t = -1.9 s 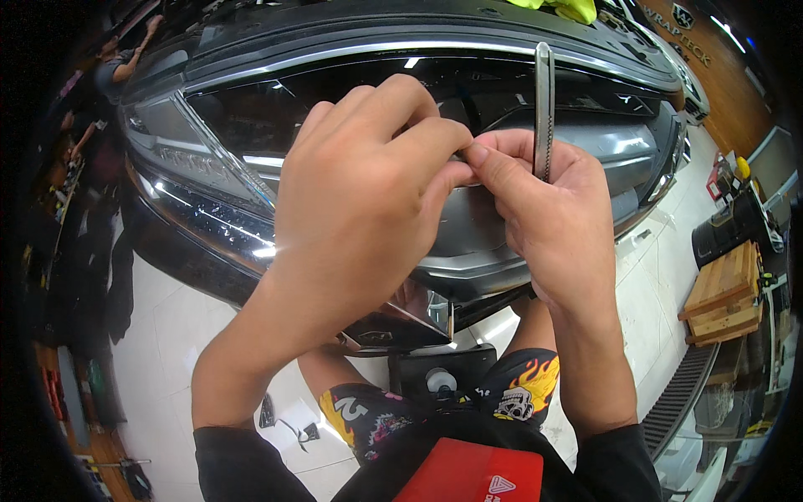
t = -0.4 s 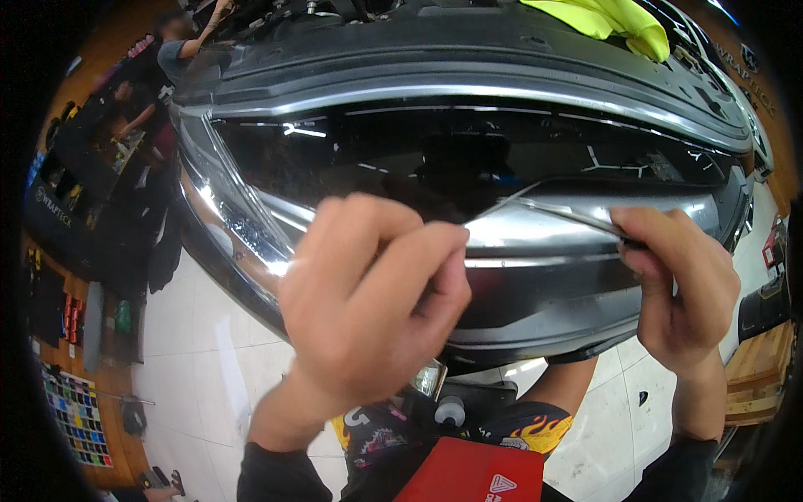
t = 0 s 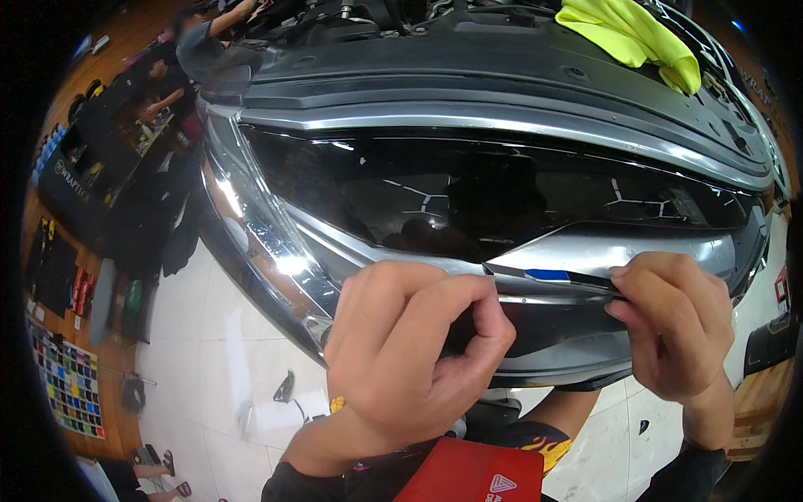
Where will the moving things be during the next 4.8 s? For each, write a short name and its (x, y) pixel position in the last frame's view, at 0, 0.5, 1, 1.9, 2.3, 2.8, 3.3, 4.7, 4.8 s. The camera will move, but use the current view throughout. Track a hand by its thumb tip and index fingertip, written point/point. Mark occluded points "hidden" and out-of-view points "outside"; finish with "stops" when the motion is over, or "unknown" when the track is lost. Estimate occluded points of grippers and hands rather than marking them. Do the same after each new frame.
silver utility knife: (580, 279) (613, 272) (598, 274) (580, 270) (583, 265) (588, 268) (582, 269) (594, 302) (615, 291)
thin strip of clear film: (487, 269) (481, 266) (475, 263) (482, 269) (483, 270) (486, 271) (488, 270) (474, 280) (502, 301)
left hand: (469, 303)/(475, 287) (489, 271)/(442, 278) (470, 277)/(460, 271) (466, 284)/(464, 279) (466, 298)/(464, 282) (470, 287)/(467, 278) (471, 289)/(469, 276) (460, 308)/(457, 296) (486, 318)/(475, 309)
right hand: (610, 308)/(624, 275) (643, 306)/(657, 281) (634, 306)/(629, 284) (615, 295)/(610, 271) (615, 288)/(607, 262) (618, 288)/(609, 264) (610, 286)/(605, 258) (618, 301)/(624, 291) (635, 304)/(644, 295)

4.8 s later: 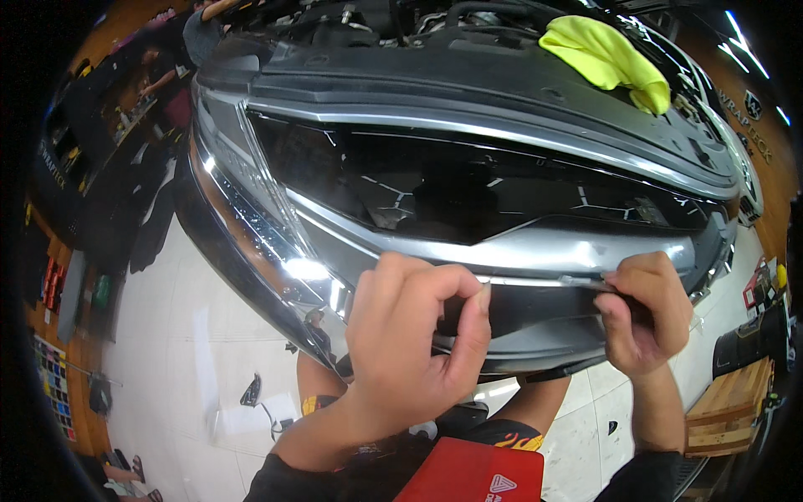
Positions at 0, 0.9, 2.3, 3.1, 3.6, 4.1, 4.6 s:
silver utility knife: (583, 282) (543, 422) (538, 418) stops
red squeegee: (474, 477) (474, 477) (552, 299) (562, 328) (491, 298) (512, 343) (516, 301)
left hand: (471, 299)/(464, 288) (464, 467)/(447, 466) (259, 200)/(259, 146) (271, 202)/(267, 132) (280, 199)/(268, 129) (289, 201)/(269, 129) (287, 200)/(271, 131)
right hand: (603, 289)/(611, 279) (541, 426)/(549, 422) (580, 280)/(559, 256) (590, 304)/(574, 282) (526, 263)/(512, 253) (548, 320)/(540, 294) (534, 314)/(497, 280)

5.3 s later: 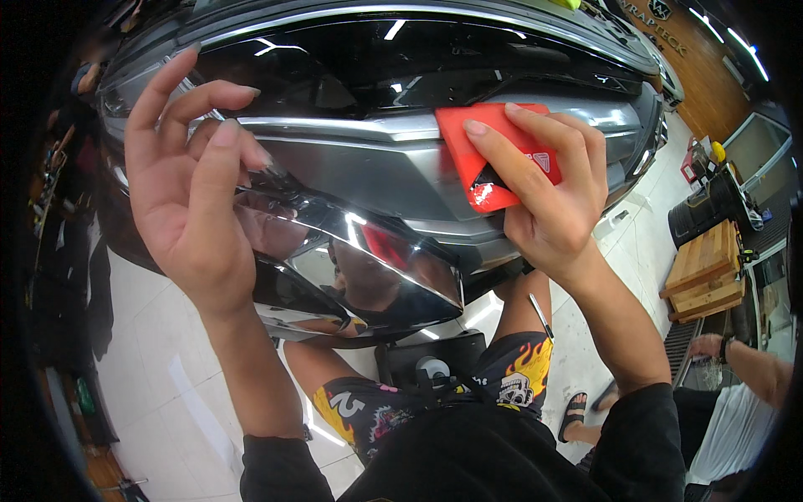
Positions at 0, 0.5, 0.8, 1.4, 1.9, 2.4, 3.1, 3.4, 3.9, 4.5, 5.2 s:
silver utility knife: (541, 315) (541, 315) (541, 315) (541, 315) (541, 315) (541, 315) (541, 315) (541, 315) (537, 312) (534, 324) (448, 236)
red squeegee: (497, 156) (517, 151) (530, 162) (424, 162) (480, 159) (475, 228) (467, 478) (454, 470) stops
left hand: (216, 140)/(199, 63) (220, 133)/(198, 62) (226, 127)/(203, 58) (225, 134)/(197, 60) (222, 141)/(198, 61) (230, 137)/(217, 74) (236, 132)/(235, 88) (209, 132)/(201, 83) (184, 145)/(172, 99) (258, 79)/(266, 24) (312, 77)/(328, 29)
right hand: (500, 176)/(476, 132) (533, 166)/(500, 129) (544, 179)/(515, 146) (446, 195)/(400, 144) (501, 190)/(451, 135) (485, 262)/(434, 217) (499, 451)/(484, 471) (551, 308)/(555, 290) (544, 322)/(539, 312) (537, 342)/(531, 313) (468, 281)/(449, 249)

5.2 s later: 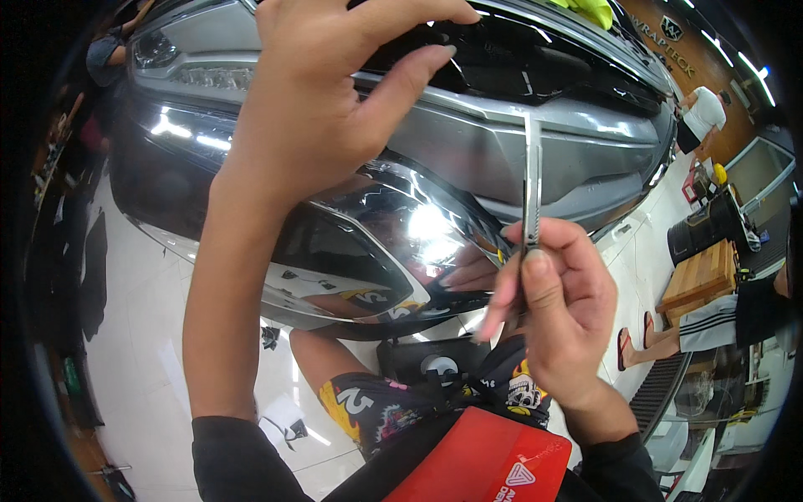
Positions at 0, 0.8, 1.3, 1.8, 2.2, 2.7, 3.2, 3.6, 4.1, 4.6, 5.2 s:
silver utility knife: (531, 207) (525, 162) (482, 220) (433, 203) (431, 201) (433, 201) (431, 203) (449, 215) (540, 211) (537, 316) (542, 322)
red squeegee: (492, 464) (492, 464) (492, 464) (492, 464) (492, 464) (492, 464) (492, 464) (492, 464) (492, 464) (492, 464) (544, 426)
left hand: (420, 41)/(451, 3) (427, 51)/(458, 7) (430, 42)/(462, 5) (430, 50)/(465, 12) (421, 49)/(462, 11) (422, 51)/(463, 9) (422, 49)/(462, 8) (413, 47)/(453, 5) (405, 54)/(444, 20) (366, 40)/(398, 2) (325, 46)/(350, 2)
right hand: (536, 254)/(516, 225) (569, 176)/(557, 148) (479, 232)/(463, 204) (425, 197)/(419, 191) (425, 194)/(417, 189) (428, 190)/(419, 186) (429, 189)/(422, 190) (446, 223)/(434, 205) (541, 249)/(525, 192) (546, 331)/(537, 310) (625, 424)/(636, 413)

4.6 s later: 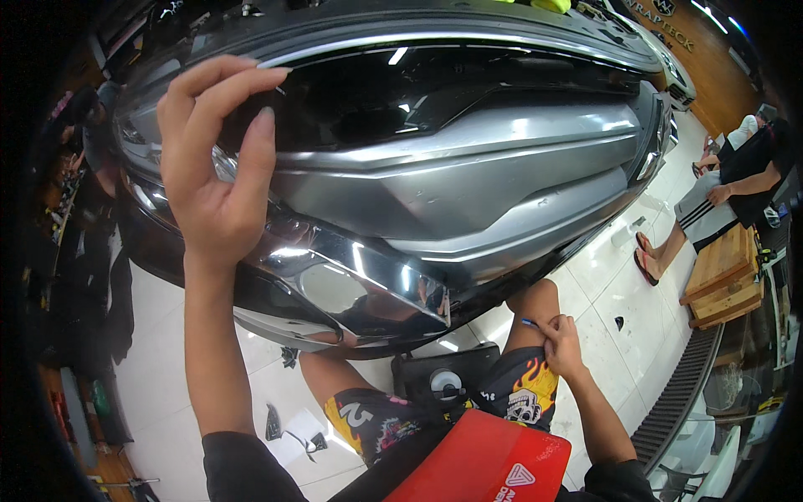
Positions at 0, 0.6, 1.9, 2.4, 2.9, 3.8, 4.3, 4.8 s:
red squeegee: (492, 466) (484, 457) (520, 172) (526, 161) (511, 178) (571, 359) (682, 379) (700, 367)
left hand: (254, 123)/(269, 79) (229, 136)/(234, 92) (257, 135)/(257, 72) (258, 136)/(261, 72) (260, 137)/(260, 70) (153, 233)/(184, 231) (396, 406)/(387, 360) (482, 430)/(456, 376)
right hand: (550, 342)/(539, 321) (567, 472)/(565, 470) (529, 138)/(501, 151) (528, 127)/(516, 110) (518, 138)/(505, 133) (579, 372)/(574, 336) (692, 403)/(719, 408) (699, 372)/(704, 340)

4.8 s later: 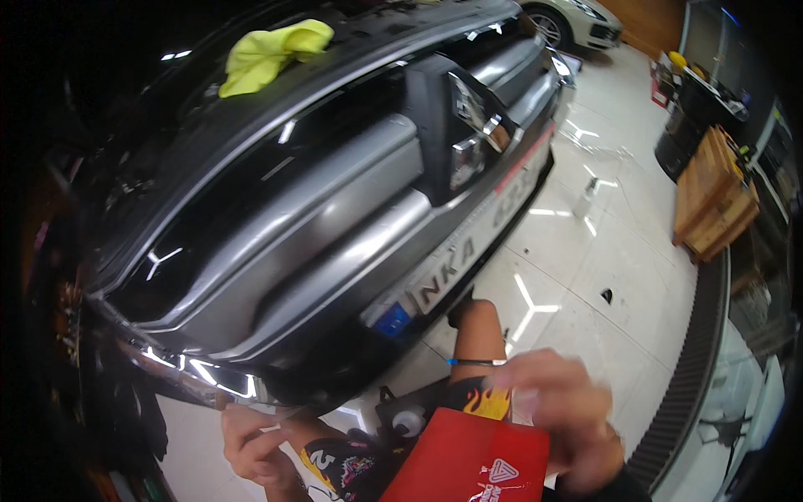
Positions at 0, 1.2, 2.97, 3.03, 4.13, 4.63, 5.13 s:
red squeegee: (477, 464) (435, 36) (494, 73) (505, 78) (498, 394) stops
yellow microfiber cloth: (272, 54) (272, 54) (272, 54) (272, 54) outside (606, 120) (453, 117)
left hand: (260, 472)/(278, 436) (220, 437)/(210, 391) (221, 436)/(214, 394) (223, 436)/(215, 394) (221, 427)/(212, 399) (222, 412)/(212, 385) (224, 421)/(213, 387)
right hand: (493, 464)/(483, 428) (441, 30)/(422, 6) (493, 53)/(480, 36) (513, 66)/(503, 50) outside outside/(491, 0) (438, 66)/(443, 65)

